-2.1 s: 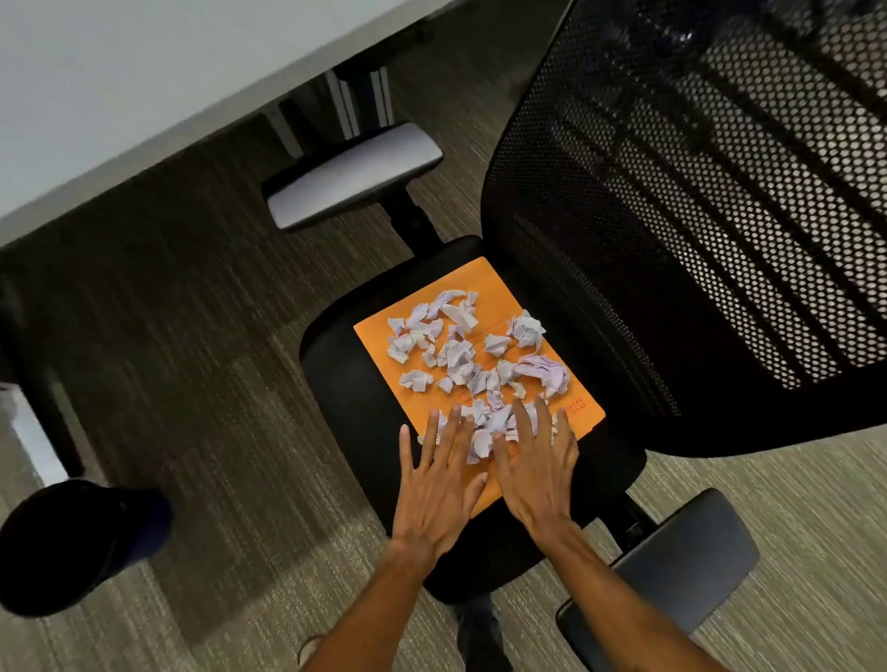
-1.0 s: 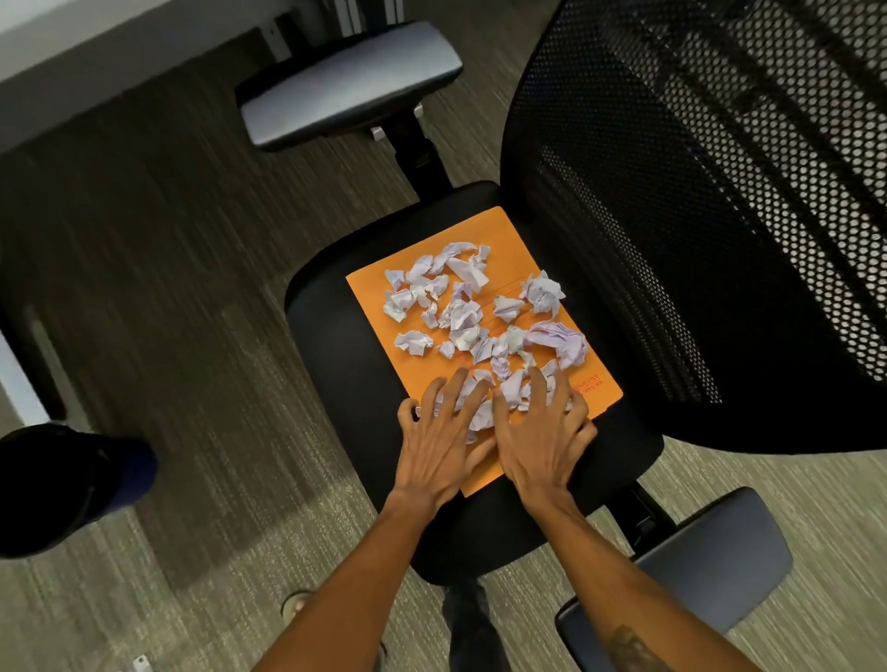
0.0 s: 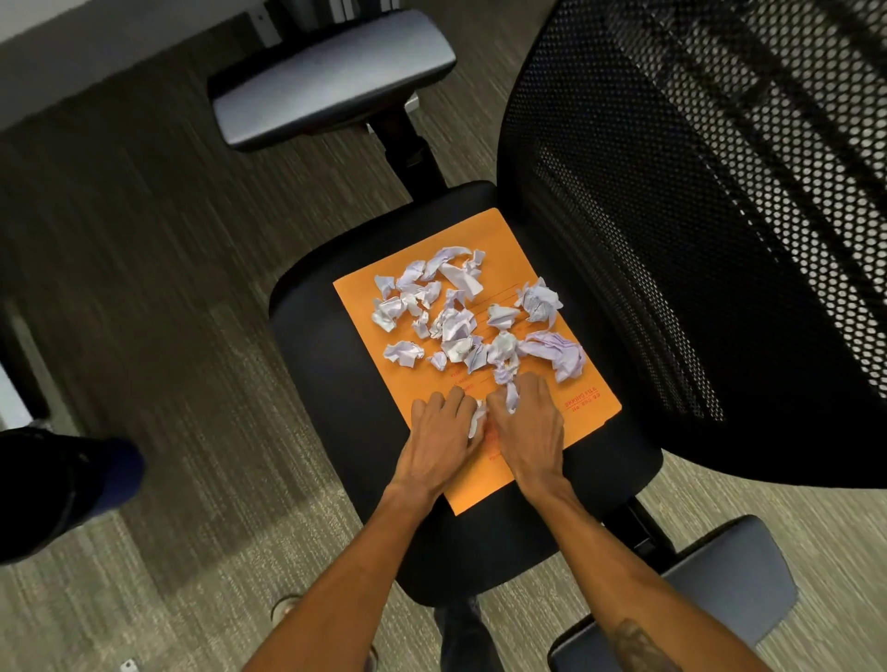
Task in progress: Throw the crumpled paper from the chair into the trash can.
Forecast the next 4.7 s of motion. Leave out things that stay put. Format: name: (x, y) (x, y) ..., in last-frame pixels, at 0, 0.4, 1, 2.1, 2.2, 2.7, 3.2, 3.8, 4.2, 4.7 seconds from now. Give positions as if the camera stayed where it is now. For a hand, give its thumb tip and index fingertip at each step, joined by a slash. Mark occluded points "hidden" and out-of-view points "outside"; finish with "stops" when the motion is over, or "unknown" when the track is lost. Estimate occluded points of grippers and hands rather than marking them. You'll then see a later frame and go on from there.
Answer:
handful of crumpled white paper: (467, 417) (456, 412) (393, 443) (259, 480) (247, 480) (143, 482) outside outside outside outside
handful of crumpled white paper: (513, 396) (531, 407) (537, 441) (520, 443) (507, 444) (305, 433) (43, 448) outside outside outside
left hand: (478, 412)/(465, 417) (466, 407)/(457, 410) (398, 438)/(397, 450) (258, 479)/(269, 485) (244, 480)/(256, 486) (130, 484)/(158, 483) outside outside outside outside
right hand: (500, 390)/(512, 391) (524, 395)/(530, 403) (534, 415)/(530, 440) (511, 425)/(510, 445) (498, 423)/(491, 443) (306, 406)/(298, 435) (37, 421)/(18, 452) outside outside outside

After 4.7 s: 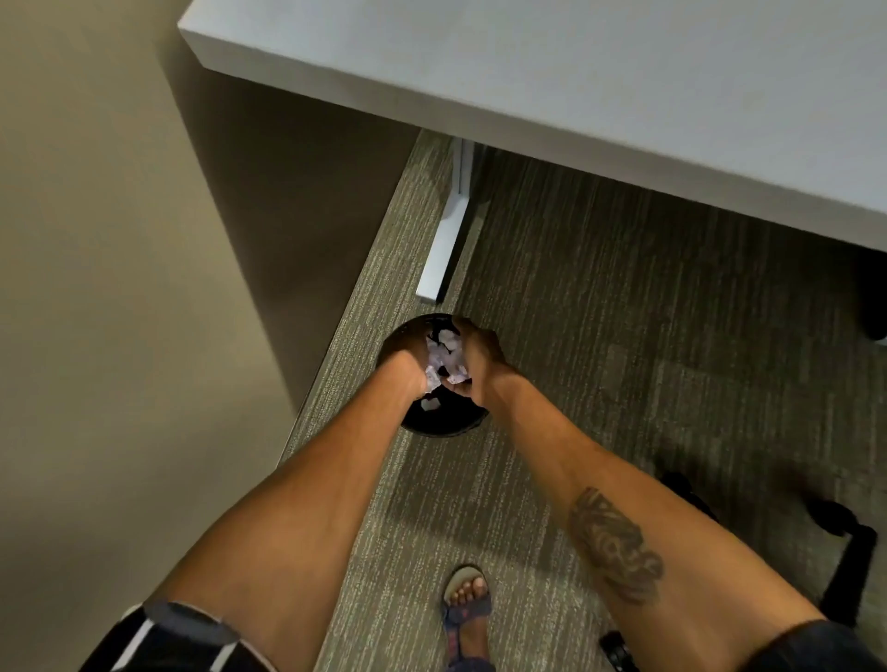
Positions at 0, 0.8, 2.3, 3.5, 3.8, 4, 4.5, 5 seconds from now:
left hand: (436, 335)/(448, 347) (452, 372)/(445, 387) outside outside outside outside outside outside
right hand: (456, 318)/(441, 332) (515, 375)/(507, 368) outside outside outside outside outside outside

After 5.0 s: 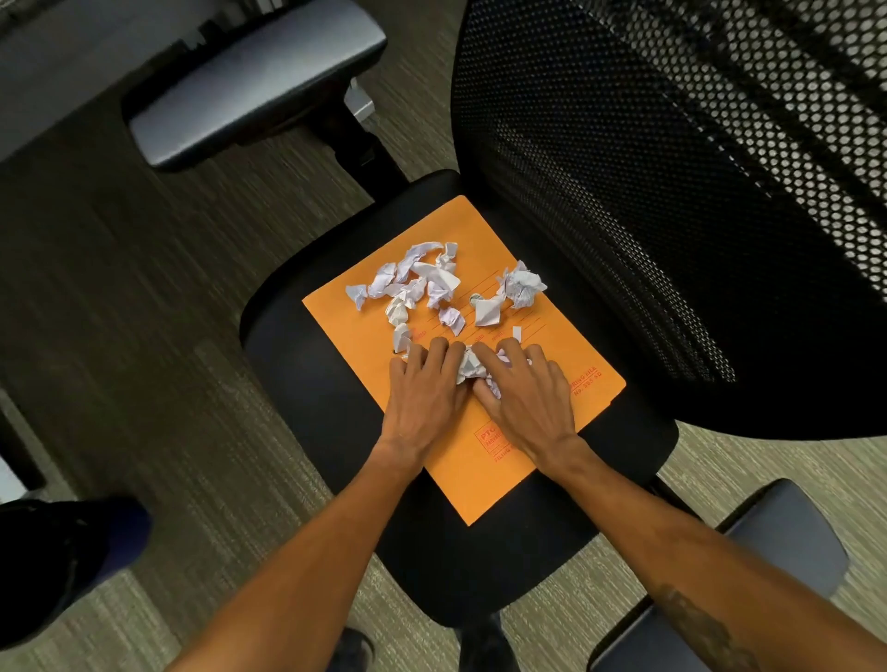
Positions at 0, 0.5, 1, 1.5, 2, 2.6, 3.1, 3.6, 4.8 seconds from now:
handful of crumpled white paper: (443, 363) (449, 354) (390, 330) (175, 384) outside outside outside outside hidden
handful of crumpled white and lilac paper: (488, 364) (480, 348) (452, 331) (221, 375) outside outside outside outside hidden
left hand: (462, 372)/(451, 349) (464, 350)/(456, 346) (396, 325)/(403, 350) (135, 391)/(170, 409) outside outside outside outside outside
right hand: (483, 377)/(484, 343) (478, 350)/(483, 334) (449, 327)/(449, 344) (211, 374)/(212, 400) outside outside outside outside outside

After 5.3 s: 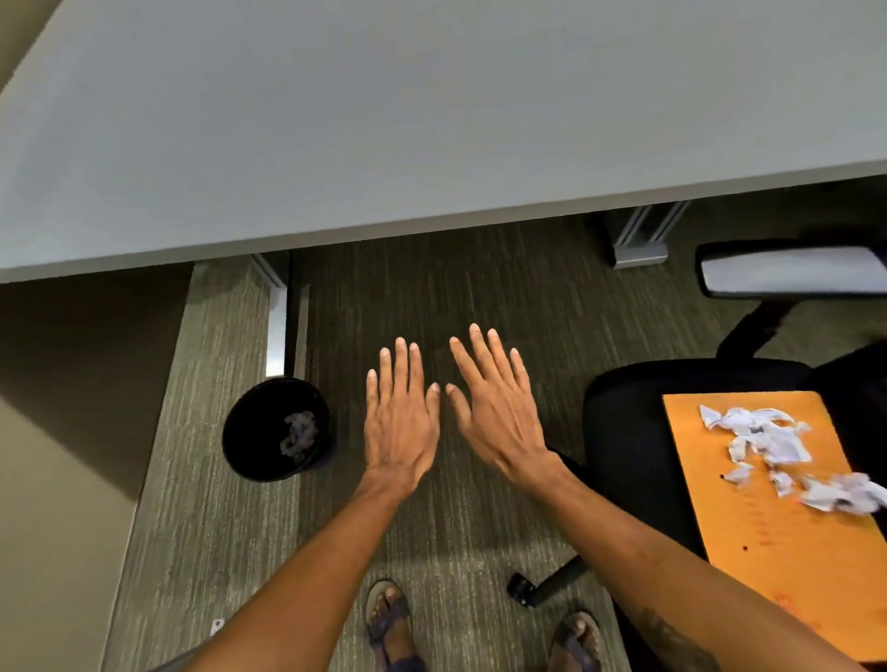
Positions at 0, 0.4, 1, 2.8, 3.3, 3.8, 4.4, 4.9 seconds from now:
handful of crumpled white paper scraps: (737, 432) (737, 432) (737, 432) hidden (738, 461) (741, 455) (592, 409) (340, 389)
handful of crumpled white paper: (841, 495) (841, 495) (841, 495) (750, 483) (739, 490) (775, 504) (638, 426) (401, 386)
left hand: (434, 384)/(412, 348) (566, 393)/(545, 348) (754, 440)/(737, 390) unknown
right hand: (460, 386)/(466, 338) (593, 388)/(605, 342) (802, 451)/(825, 413) (752, 478)/(762, 461) (769, 491)/(770, 490) (795, 494)/(800, 501) (634, 417)/(639, 429) (382, 382)/(387, 395)

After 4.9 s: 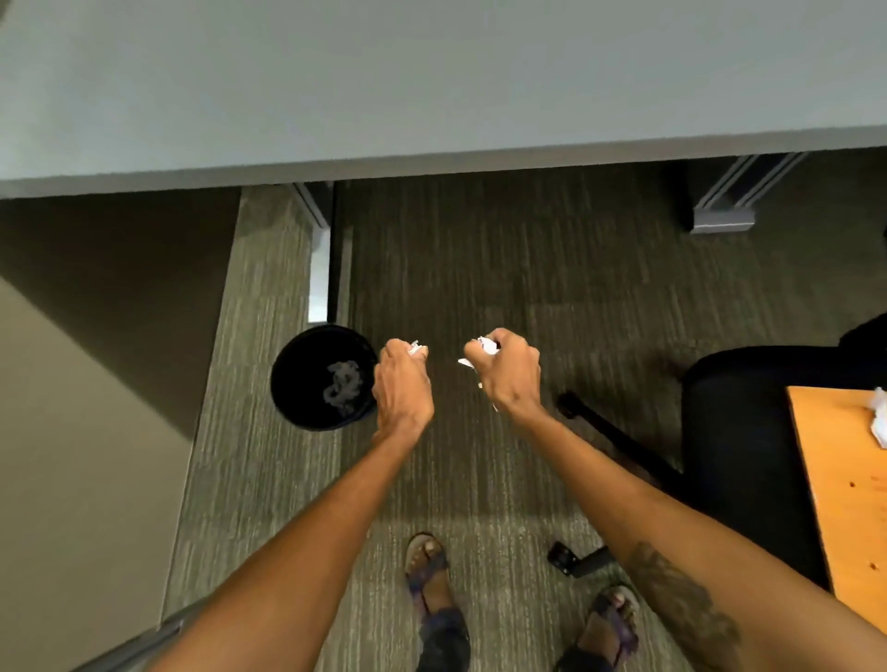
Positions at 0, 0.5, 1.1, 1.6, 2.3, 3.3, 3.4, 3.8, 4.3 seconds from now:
handful of crumpled white paper scraps: (414, 348) (257, 362) (253, 357) hidden hidden hidden hidden hidden hidden
handful of crumpled white paper: (484, 351) (316, 364) (251, 343) hidden hidden hidden hidden hidden hidden
left hand: (418, 348)/(410, 355) (260, 352)/(271, 364) (248, 339)/(260, 346) (250, 342)/(264, 357) (378, 321)/(360, 291) (773, 363)/(763, 311) (819, 380)/(812, 325) outside outside
right hand: (471, 345)/(476, 360) (298, 337)/(316, 342) (267, 322)/(262, 332) (284, 325)/(288, 342) (393, 314)/(401, 272) (806, 368)/(834, 322) (855, 387)/(885, 340) outside outside

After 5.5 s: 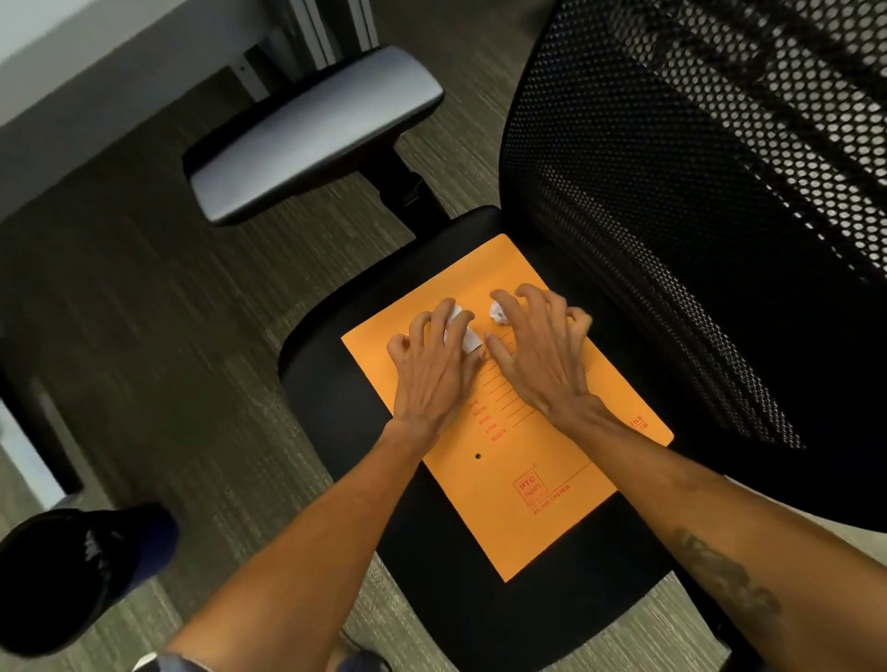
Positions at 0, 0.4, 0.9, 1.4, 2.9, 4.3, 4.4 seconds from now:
twisted white paper scraps: (464, 330) (469, 335) (472, 341) (365, 349) outside hidden hidden
small crumpled white paper scrap: (500, 313) (500, 320) (503, 348) (439, 353) outside hidden hidden
left hand: (477, 348)/(462, 318) (484, 347)/(460, 322) (468, 338)/(460, 345) (362, 347)/(360, 365) outside outside outside
right hand: (495, 334)/(505, 296) (492, 326)/(503, 304) (490, 352)/(499, 345) (404, 349)/(414, 363) outside outside outside

